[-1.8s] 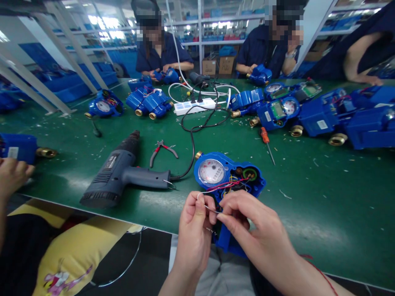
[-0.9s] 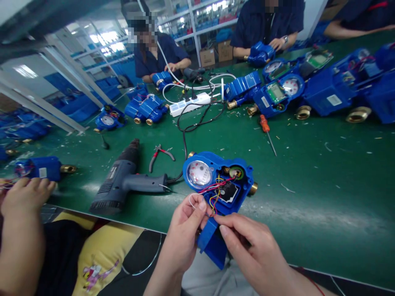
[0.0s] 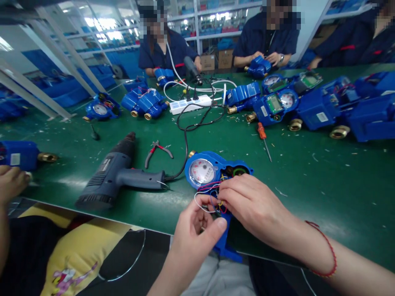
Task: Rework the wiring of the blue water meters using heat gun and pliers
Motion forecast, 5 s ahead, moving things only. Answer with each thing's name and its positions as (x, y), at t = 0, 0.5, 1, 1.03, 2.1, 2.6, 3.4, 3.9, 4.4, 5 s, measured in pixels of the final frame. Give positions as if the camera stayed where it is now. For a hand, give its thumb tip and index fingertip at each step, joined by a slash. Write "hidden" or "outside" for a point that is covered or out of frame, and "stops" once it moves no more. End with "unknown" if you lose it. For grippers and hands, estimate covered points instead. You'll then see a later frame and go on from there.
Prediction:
blue display module with circuit board: (222, 240) (200, 232) (205, 236) (205, 237) (210, 237) (213, 239) (215, 237) (220, 234) (215, 237) (205, 231)
left hand: (226, 214)/(219, 206) (216, 199)/(215, 214) (223, 204)/(217, 214) (224, 206)/(217, 214) (216, 204)/(211, 220) (223, 205)/(216, 223) (219, 198)/(222, 206) (214, 194)/(213, 208) (208, 198)/(210, 211) (204, 191)/(206, 206)
right hand: (221, 199)/(224, 205) (226, 190)/(225, 194) (224, 185)/(225, 191) (223, 186)/(223, 191) (221, 217)/(220, 216) (231, 226)/(222, 220) (249, 228)/(246, 235) (222, 209)/(215, 216) (216, 211)/(217, 224) (230, 192)/(228, 195)

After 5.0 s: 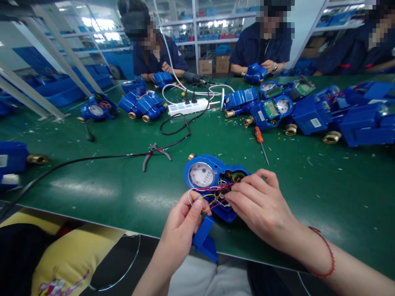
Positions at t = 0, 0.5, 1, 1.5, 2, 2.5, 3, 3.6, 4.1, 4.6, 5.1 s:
open blue water meter with wires: (216, 184) (215, 184) (215, 183) (208, 182) (208, 185) (210, 184) (209, 184) (210, 186) (212, 189) stops
blue display module with circuit board: (204, 237) (207, 239) (209, 240) (204, 240) (208, 241) (217, 243) (218, 243) (215, 239) (212, 226) (198, 232) (197, 235)
left hand: (203, 196)/(206, 210) (203, 196)/(206, 213) (205, 199)/(208, 216) (214, 209)/(211, 216) (219, 211)/(219, 220) (221, 214)/(220, 217) (217, 200)/(216, 213) (199, 239)/(230, 256) (213, 230)/(214, 216) (201, 237)/(199, 215) (196, 232)/(200, 217)
right hand: (230, 196)/(227, 199) (229, 207)/(224, 213) (224, 200)/(218, 200) (216, 191)/(211, 191) (222, 197)/(224, 210) (215, 194)/(223, 204) (210, 196)/(222, 203) (215, 210)/(226, 218) (221, 202)/(230, 215) (222, 201)/(226, 211) (208, 197)/(224, 202)

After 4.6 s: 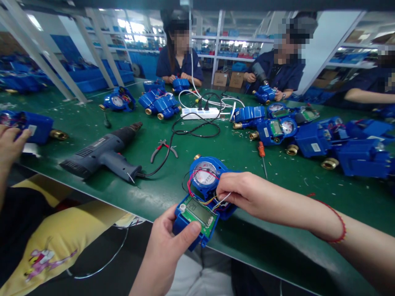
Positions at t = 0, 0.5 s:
right hand: (222, 196)/(224, 206) (210, 192)/(223, 199)

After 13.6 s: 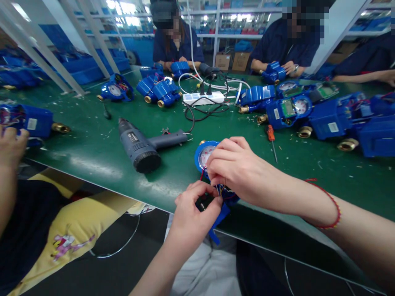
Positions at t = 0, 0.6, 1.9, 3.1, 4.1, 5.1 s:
blue display module with circuit board: (213, 215) (214, 217) (216, 220) (213, 226) (216, 222) (222, 218)
left hand: (219, 198)/(220, 204) (217, 191)/(219, 201) (217, 192)/(220, 197) (223, 193)/(219, 201) (209, 184)/(209, 193) (226, 198)/(225, 201)
right hand: (211, 177)/(217, 185) (225, 181)/(222, 187) (235, 186)/(235, 194) (257, 170)/(251, 180) (218, 197)/(217, 199) (233, 186)/(229, 196)

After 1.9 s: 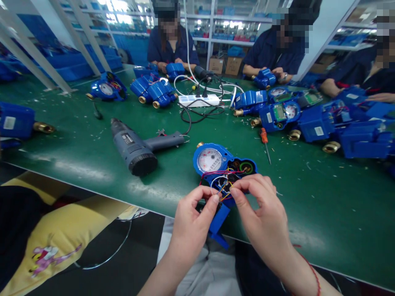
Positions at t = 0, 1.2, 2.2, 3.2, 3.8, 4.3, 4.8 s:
blue display module with circuit board: (217, 222) (215, 228) (218, 224) (223, 219) stops
left hand: (218, 194)/(220, 199) (223, 195)/(219, 203) (210, 187)/(209, 195) (227, 200)/(226, 203) (227, 198)/(223, 200) (224, 194)/(222, 200) (227, 196)/(225, 205)
right hand: (235, 188)/(235, 195) (257, 172)/(251, 181) (219, 199)/(219, 200) (233, 188)/(229, 198) (228, 195)/(225, 199) (225, 186)/(228, 198) (227, 193)/(221, 193)

